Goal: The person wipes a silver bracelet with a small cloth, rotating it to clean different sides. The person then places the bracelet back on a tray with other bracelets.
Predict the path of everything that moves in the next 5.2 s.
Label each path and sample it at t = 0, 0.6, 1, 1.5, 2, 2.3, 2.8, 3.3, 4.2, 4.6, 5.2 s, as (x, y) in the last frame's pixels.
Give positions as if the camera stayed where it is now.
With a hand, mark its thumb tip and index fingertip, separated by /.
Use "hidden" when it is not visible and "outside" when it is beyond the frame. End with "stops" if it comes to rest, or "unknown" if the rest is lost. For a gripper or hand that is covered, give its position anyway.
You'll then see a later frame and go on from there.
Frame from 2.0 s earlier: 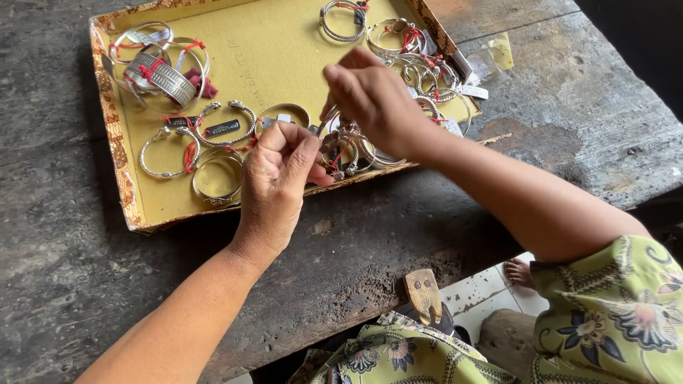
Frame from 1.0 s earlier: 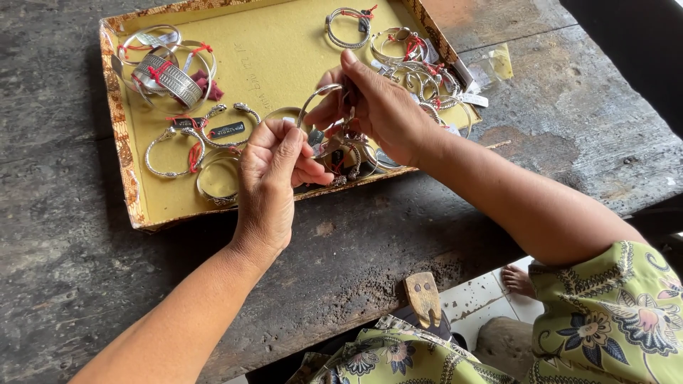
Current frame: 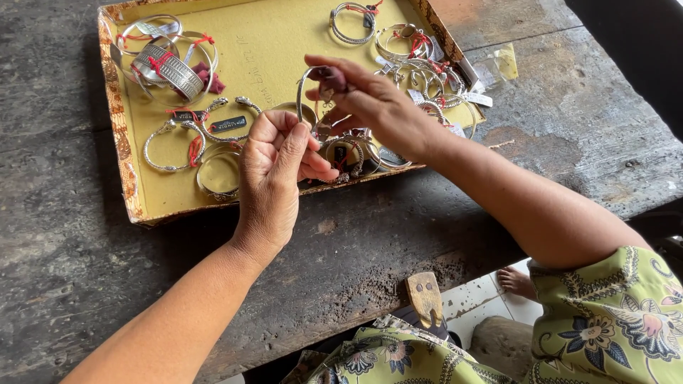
silver bracelet with ornate ends: (309, 101) (326, 102) (319, 126) (286, 126) (332, 118) (312, 127) (317, 128) (343, 135) (353, 141) (353, 142) (360, 157)
small maroon polishing cloth: (330, 79) (343, 73) (314, 84) (309, 133) (318, 119) (324, 121) (340, 119) (364, 128) (378, 129) (382, 130) (372, 133)
left hand: (304, 127)/(303, 130) (327, 135)/(320, 131) (333, 136)/(329, 119) (315, 136)/(304, 109) (330, 138)/(321, 121) (336, 141)/(329, 114) (289, 117)/(319, 113) (331, 141)/(339, 140) (333, 154)/(341, 140) (336, 155)/(344, 142) (349, 167)/(354, 177)
right hand: (337, 94)/(308, 60) (333, 80)/(332, 93) (323, 99)/(304, 56) (307, 142)/(290, 125) (312, 126)/(334, 116) (327, 128)/(332, 122) (343, 119)/(346, 132) (369, 128)/(379, 138) (373, 147)/(392, 124) (380, 148)/(398, 125) (375, 147)/(385, 131)

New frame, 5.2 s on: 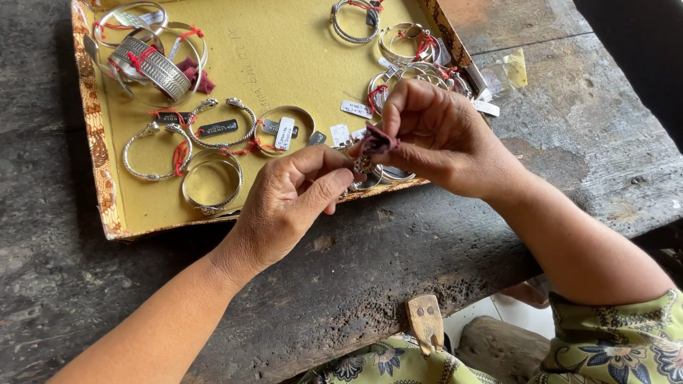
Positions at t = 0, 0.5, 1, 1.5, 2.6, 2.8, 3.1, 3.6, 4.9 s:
silver bracelet with ornate ends: (362, 165) (357, 147) (353, 152) (325, 147) (342, 129) (323, 141) (332, 143) (333, 136) (309, 141)
small maroon polishing cloth: (377, 141) (392, 114) (367, 136) hidden (358, 118) (356, 121) (353, 125) (348, 132) (320, 134)
left hand: (349, 176)/(354, 185) (329, 165)/(346, 153) (346, 170)/(346, 165) (337, 162)/(341, 149) (329, 150)/(340, 143) (328, 154)/(340, 144) (327, 151)/(334, 146) (324, 149)/(330, 151) (315, 151)/(324, 154)
right hand: (379, 156)/(390, 138) (392, 124)/(413, 124) (367, 122)/(357, 119) (354, 157)/(326, 155) (367, 112)/(355, 106) (339, 156)/(325, 154) (352, 133)/(337, 139) (351, 112)/(331, 118) (326, 160)/(307, 163)

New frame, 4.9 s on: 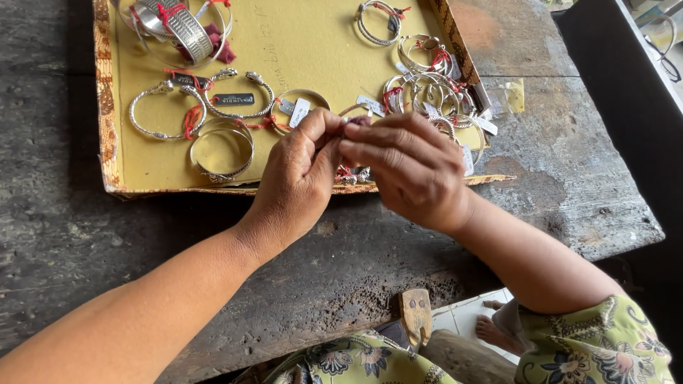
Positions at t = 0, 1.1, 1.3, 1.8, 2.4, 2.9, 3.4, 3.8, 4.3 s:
silver bracelet with ornate ends: (344, 128) (369, 116) (348, 126) (367, 135) (385, 131) (376, 130) (372, 123) (374, 124) (386, 125)
small maroon polishing cloth: (359, 123) (381, 117) (382, 116) (385, 112) (388, 106) (397, 82) (382, 119) (383, 108) (384, 109)
left hand: (346, 139)/(352, 143) (348, 139)/(357, 140) (346, 132)/(355, 142) (348, 145)/(355, 161) (379, 155)/(380, 156) (373, 142)/(382, 144) (359, 142)/(361, 158) (361, 146)/(364, 162) (378, 141)/(377, 129)
right hand: (358, 149)/(341, 148) (385, 109)/(378, 95) (369, 131)/(358, 132) (386, 113)/(372, 104) (395, 92)/(387, 90) (381, 117)/(375, 99) (388, 104)/(372, 91) (383, 112)/(374, 90) (404, 91)/(398, 91)

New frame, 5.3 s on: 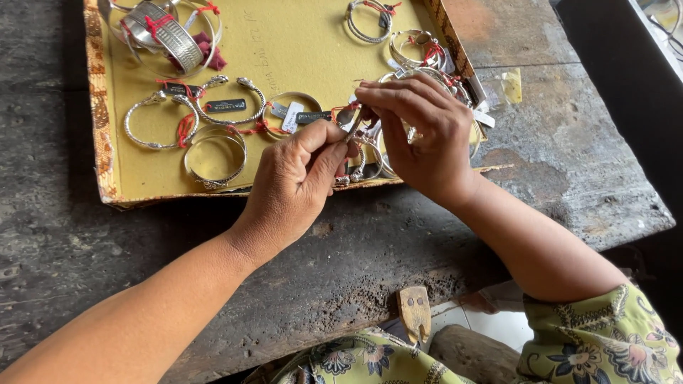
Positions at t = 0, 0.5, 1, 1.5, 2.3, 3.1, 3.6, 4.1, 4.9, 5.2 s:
silver bracelet with ornate ends: (353, 127) (345, 135) (332, 133) (346, 124) (334, 129) (339, 131) (357, 127) (342, 132) (336, 133) (362, 118)
small maroon polishing cloth: (366, 112) (363, 100) (352, 108) (354, 105) (357, 101) (361, 99) (367, 110) (368, 100) (361, 116) (434, 85)
left hand: (348, 143)/(349, 158) (341, 144)/(348, 154) (338, 138)/(333, 158) (341, 141)/(344, 157) (338, 145)/(340, 161) (344, 143)/(347, 159) (351, 148)/(350, 162) (347, 149)/(350, 163) (344, 141)/(336, 172) (339, 137)/(347, 160)
right hand: (381, 97)/(360, 97) (366, 125)/(343, 119) (356, 136)/(335, 133) (379, 102)/(354, 97) (353, 138)/(331, 128) (351, 138)/(337, 123) (373, 101)/(357, 97) (359, 141)/(342, 129) (357, 152)/(339, 144) (448, 75)/(453, 59)

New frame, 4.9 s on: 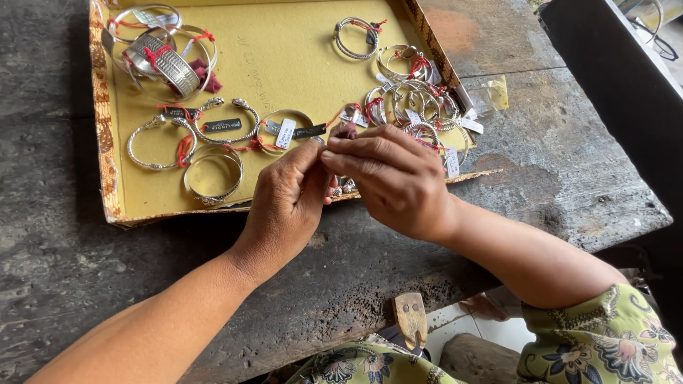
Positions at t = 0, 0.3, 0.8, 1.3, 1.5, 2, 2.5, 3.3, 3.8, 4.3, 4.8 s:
silver bracelet with ornate ends: (321, 149) (347, 134) (337, 154) (359, 162) (359, 162) (348, 154) (346, 159) (346, 164) (345, 155) (336, 154) (335, 156)
small maroon polishing cloth: (344, 132) (411, 101) (367, 148) (352, 146) (353, 148) (365, 160) (352, 147) (351, 153) (362, 134) (357, 159) (351, 171)
left hand: (330, 156)/(324, 186) (326, 153)/(335, 174) (314, 138)/(329, 147) (372, 178)/(357, 113) (369, 183)/(360, 116) (370, 180)/(355, 118) (362, 182)/(351, 121) (361, 180)/(350, 126) (360, 180)/(347, 128) (359, 175)/(337, 132) (362, 182)/(339, 132)
right hand: (342, 167)/(324, 160) (423, 92)/(426, 77) (367, 159)/(364, 144) (364, 130)/(374, 127) (360, 136)/(377, 131) (369, 151)/(374, 153) (354, 133)/(355, 132) (349, 140)/(350, 130) (363, 118)/(365, 113) (353, 141)/(355, 142) (347, 156)/(351, 150)

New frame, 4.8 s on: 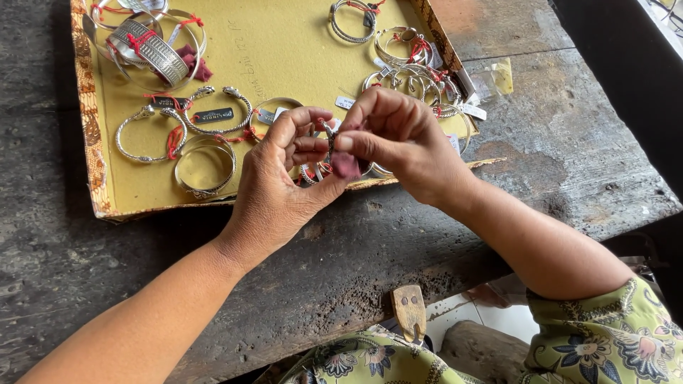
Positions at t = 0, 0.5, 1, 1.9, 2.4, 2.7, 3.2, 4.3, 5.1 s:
silver bracelet with ornate ends: (329, 146) (342, 149) (341, 151) (337, 142) (349, 117) (343, 137) (355, 126) (381, 116) (381, 95)
small maroon polishing cloth: (345, 162) (368, 133) (355, 144) (372, 138) (374, 106) (370, 127) (379, 126) (401, 123) (445, 63)
left hand: (357, 174)/(333, 121) (362, 179)/(336, 112) (360, 178)/(339, 118) (329, 134)/(321, 138) (328, 139)/(334, 144) (330, 146)/(336, 148) (347, 130)/(353, 141) (374, 127)/(375, 144) (352, 113)/(358, 128)
right hand: (340, 146)/(344, 140) (364, 105)/(373, 105) (342, 121)/(345, 121) (347, 154)/(350, 142) (384, 102)/(360, 82) (353, 147)/(339, 123) (364, 119)/(354, 114) (404, 83)/(386, 116) (464, 35)/(414, 31)

